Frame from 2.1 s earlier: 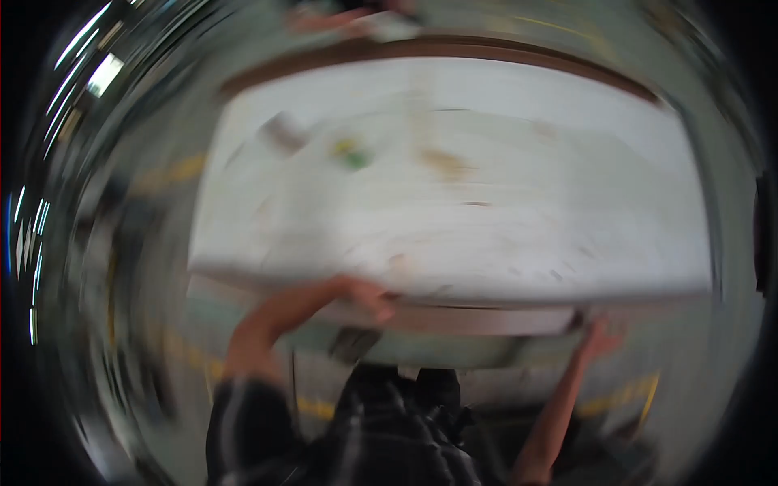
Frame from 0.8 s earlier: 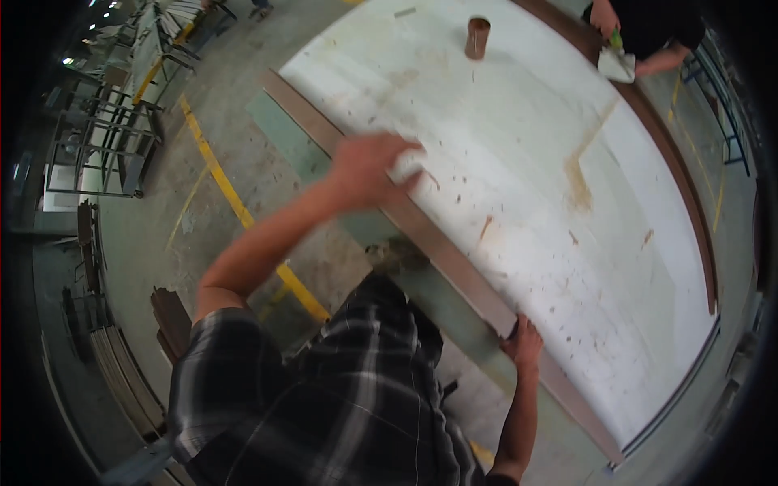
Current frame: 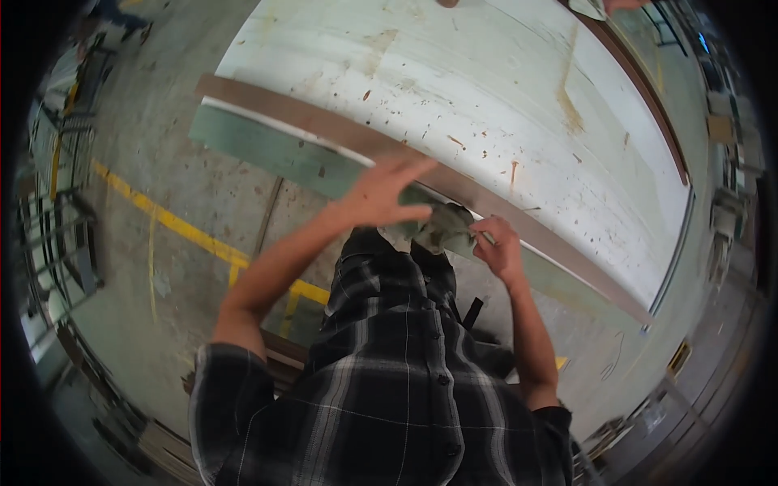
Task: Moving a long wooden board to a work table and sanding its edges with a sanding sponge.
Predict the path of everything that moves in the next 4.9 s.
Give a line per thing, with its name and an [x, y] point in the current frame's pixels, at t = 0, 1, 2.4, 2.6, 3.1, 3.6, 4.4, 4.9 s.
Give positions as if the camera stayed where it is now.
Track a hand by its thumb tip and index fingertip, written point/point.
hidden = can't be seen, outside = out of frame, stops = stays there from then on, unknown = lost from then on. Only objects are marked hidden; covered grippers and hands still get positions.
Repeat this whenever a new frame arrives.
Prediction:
grey-green cloth rag: [447, 227] [423, 211] [432, 191] [428, 186] [406, 144] [389, 120] [417, 162] [437, 171]
left hand: [421, 205]/[433, 158] [409, 175]/[418, 179] [437, 170]/[441, 172] [416, 160]/[425, 160] [398, 123]/[401, 131] [313, 45]/[350, 35] [381, 195]/[390, 170] [396, 160]/[397, 143]
right hand: [480, 230]/[478, 220] [430, 214]/[442, 196] [445, 205]/[449, 181] [466, 194]/[460, 182] [432, 192]/[435, 168] [453, 123]/[445, 115] [471, 213]/[478, 186] [482, 174]/[485, 167]

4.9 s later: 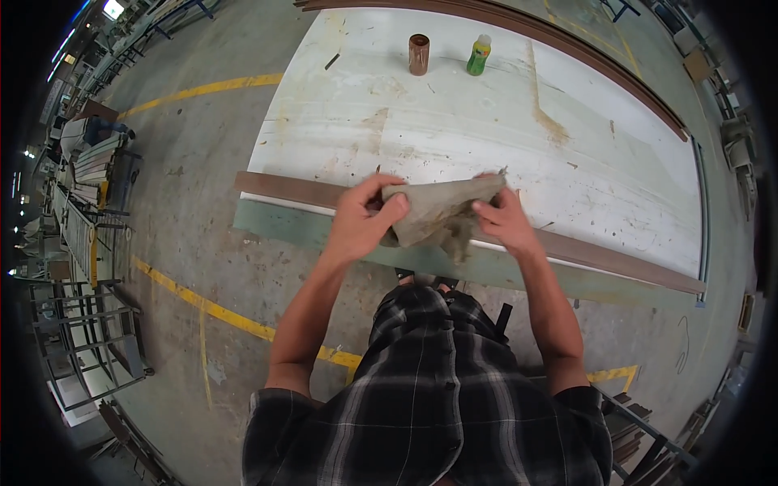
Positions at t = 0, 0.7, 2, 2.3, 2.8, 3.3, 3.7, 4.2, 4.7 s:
grey-green cloth rag: [440, 210] [405, 247] [337, 257] [373, 201] [453, 200] [487, 218] [473, 194] [427, 159] [428, 154]
left hand: [405, 208]/[404, 196] [375, 259]/[372, 248] [320, 282]/[314, 267] [338, 223]/[335, 211] [408, 182]/[419, 179] [444, 226]/[451, 215] [425, 193]/[426, 169] [409, 160]/[408, 150] [374, 185]/[373, 180]
right hand: [473, 201]/[475, 196] [435, 241]/[435, 222] [401, 250]/[399, 251] [448, 190]/[449, 188] [497, 175]/[487, 171] [498, 224]/[493, 213] [497, 207]/[489, 194] [484, 145]/[479, 142] [478, 64]/[489, 56]

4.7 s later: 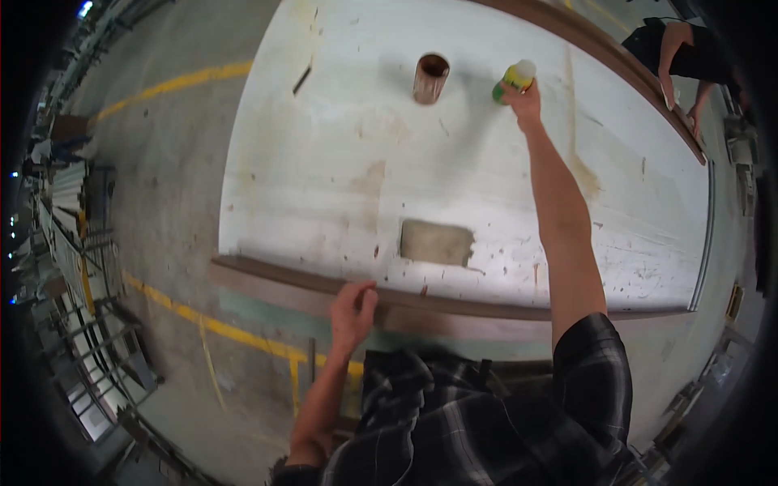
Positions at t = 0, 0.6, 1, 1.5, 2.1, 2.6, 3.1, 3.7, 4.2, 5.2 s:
long brown wooden board: [474, 326] [474, 326] [474, 326] [474, 326] [474, 326] [474, 326] [474, 326] [474, 326] [474, 326] [335, 329]
grey-green cloth rag: [436, 243] [442, 246] [428, 243] [428, 243] [428, 243] [428, 243] [428, 243] [425, 241] [383, 304] [296, 291]
green plastic bottle with yellow label: [514, 83] [504, 286] [485, 268] [490, 256] [472, 255] [484, 254] [497, 159] [487, 152] stops
left hand: [371, 291]/[370, 281] [435, 232]/[441, 211] [333, 312]/[328, 304] [366, 389]/[370, 389] [356, 370]/[359, 367] [334, 359]/[335, 355] [306, 353]/[304, 348] [313, 349]/[311, 343] [302, 378]/[302, 371] [198, 272]/[217, 262]
right hand: [500, 89]/[515, 77] [495, 293]/[498, 268] [486, 282]/[497, 258] [506, 269]/[511, 243] [486, 265]/[494, 240] [498, 271]/[501, 242] [501, 172]/[508, 154] [443, 259]/[451, 247] [387, 322]/[374, 307] [301, 303]/[279, 283]

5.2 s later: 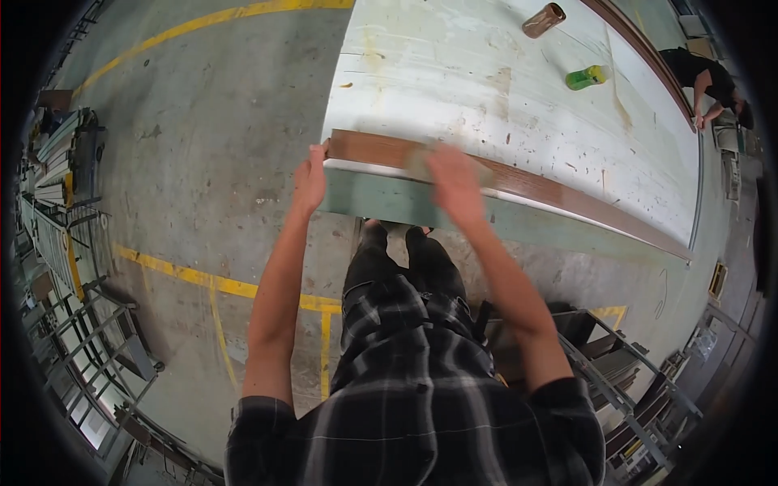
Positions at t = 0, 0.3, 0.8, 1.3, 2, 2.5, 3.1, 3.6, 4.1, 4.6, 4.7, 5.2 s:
long brown wooden board: [529, 186] [519, 185] [505, 179] [505, 179] [528, 179] [549, 186] [570, 196] [594, 209] [581, 208] [586, 207] [589, 209] [620, 223]
grey-green cloth rag: [447, 168] [457, 168] [414, 155] [352, 199] [542, 193] [437, 167] [467, 174] [565, 201] [624, 222] [518, 197] [524, 200] [647, 237]
left hand: [315, 144]/[328, 142] [317, 139]/[337, 140] [262, 170]/[284, 160] [229, 193]/[245, 181] [356, 153]/[353, 121] [333, 143]/[353, 108] [351, 161]/[370, 123] [332, 159]/[349, 125] [329, 159]/[340, 123] [321, 162]/[335, 124] [332, 167]/[344, 123] [531, 207]/[541, 168]
right hand: [444, 186]/[435, 156] [448, 191]/[442, 154] [399, 166]/[383, 143] [374, 208]/[353, 187] [513, 200]/[527, 170] [415, 184]/[404, 160] [445, 200]/[451, 160] [548, 212]/[568, 187] [614, 227]/[627, 212] [512, 214]/[529, 185] [520, 216]/[537, 189] [637, 245]/[648, 230]

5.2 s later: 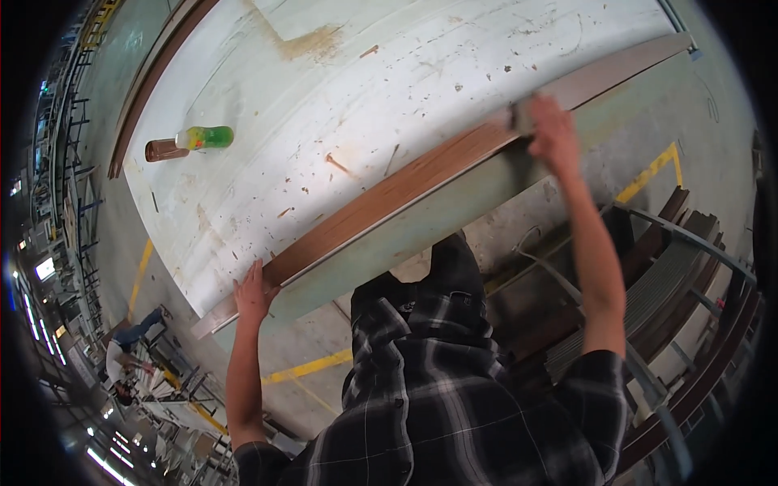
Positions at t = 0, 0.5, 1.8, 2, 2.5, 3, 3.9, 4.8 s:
long brown wooden board: [407, 185] [430, 171] [448, 164] [434, 171] [478, 142] [599, 71] [590, 84] [602, 82]
grey-green cloth rag: [529, 117] [370, 220] [508, 122] [487, 142] [598, 67] [598, 68] [582, 94] [626, 62]
left hand: [279, 290]/[257, 258] [275, 293]/[256, 262] [275, 293]/[259, 261] [273, 294]/[256, 263] [307, 278]/[278, 235] [531, 129]/[513, 91] [471, 171]/[462, 129] [528, 133]/[517, 94]
right hand: [528, 142]/[519, 106] [354, 240]/[334, 224] [509, 140]/[509, 102] [485, 158]/[483, 120] [595, 73]/[594, 51] [599, 76]/[600, 51] [586, 117]/[589, 76] [622, 84]/[625, 55]

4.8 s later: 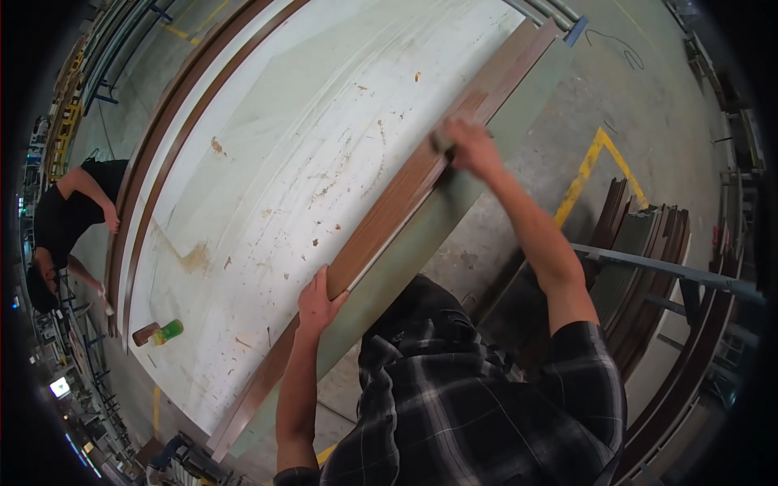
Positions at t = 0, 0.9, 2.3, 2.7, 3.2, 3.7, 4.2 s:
long brown wooden board: [365, 245] [379, 235] [409, 196] [392, 216] [399, 213] [406, 204] [407, 210]
grey-green cloth rag: [447, 142] [424, 166] [545, 33] [521, 41] [467, 102] [486, 78] [483, 85]
left hand: [344, 295]/[324, 267] [324, 322]/[306, 293] [323, 327]/[304, 299] [326, 328]/[305, 301] stops
right hand: [451, 170]/[440, 137] [426, 181]/[408, 155] [551, 23]/[549, 22] [524, 37]/[524, 28] [481, 115]/[469, 89] [493, 86]/[485, 63] [498, 92]/[485, 68]

